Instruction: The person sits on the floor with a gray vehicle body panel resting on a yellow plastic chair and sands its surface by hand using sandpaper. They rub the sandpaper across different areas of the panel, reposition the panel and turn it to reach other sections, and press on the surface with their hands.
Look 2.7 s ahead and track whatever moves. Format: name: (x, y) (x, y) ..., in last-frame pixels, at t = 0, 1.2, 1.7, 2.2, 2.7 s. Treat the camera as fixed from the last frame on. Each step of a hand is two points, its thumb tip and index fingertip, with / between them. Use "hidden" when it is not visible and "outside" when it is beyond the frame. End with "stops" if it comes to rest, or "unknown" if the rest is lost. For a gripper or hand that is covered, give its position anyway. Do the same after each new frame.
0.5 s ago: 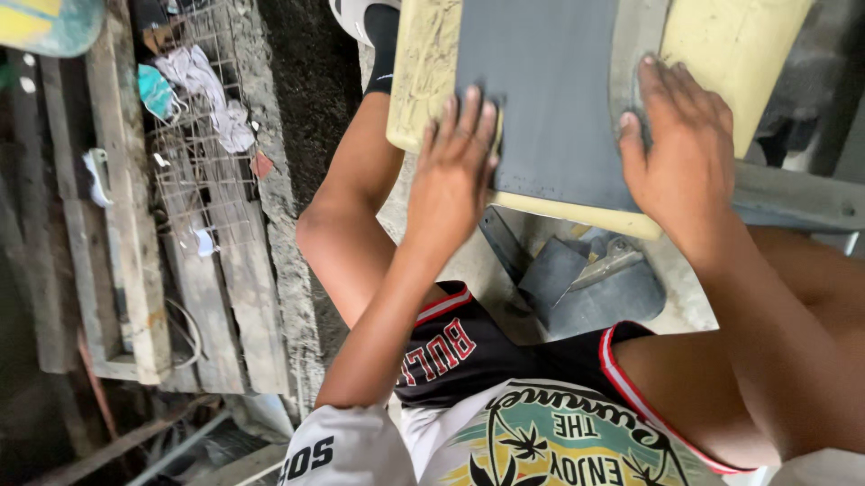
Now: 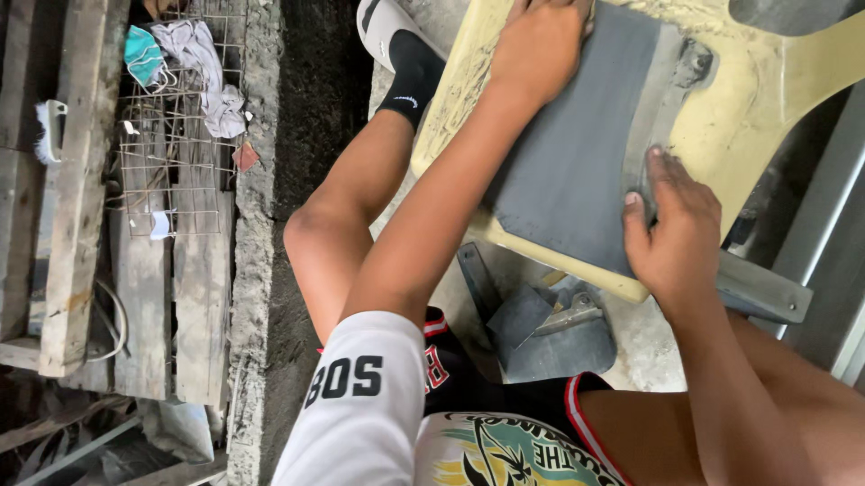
small piece of dark sandpaper: hidden hidden (596, 255) (550, 228) (509, 195)
left hand: (589, 29)/(580, 3) (558, 87)/(558, 59) (583, 292)/(618, 254) (541, 267)/(567, 225) (521, 248)/(539, 207)
right hand: (633, 202)/(654, 154) (642, 198)/(657, 160) (661, 189)/(658, 161) (652, 192)/(660, 162) (641, 192)/(660, 156)

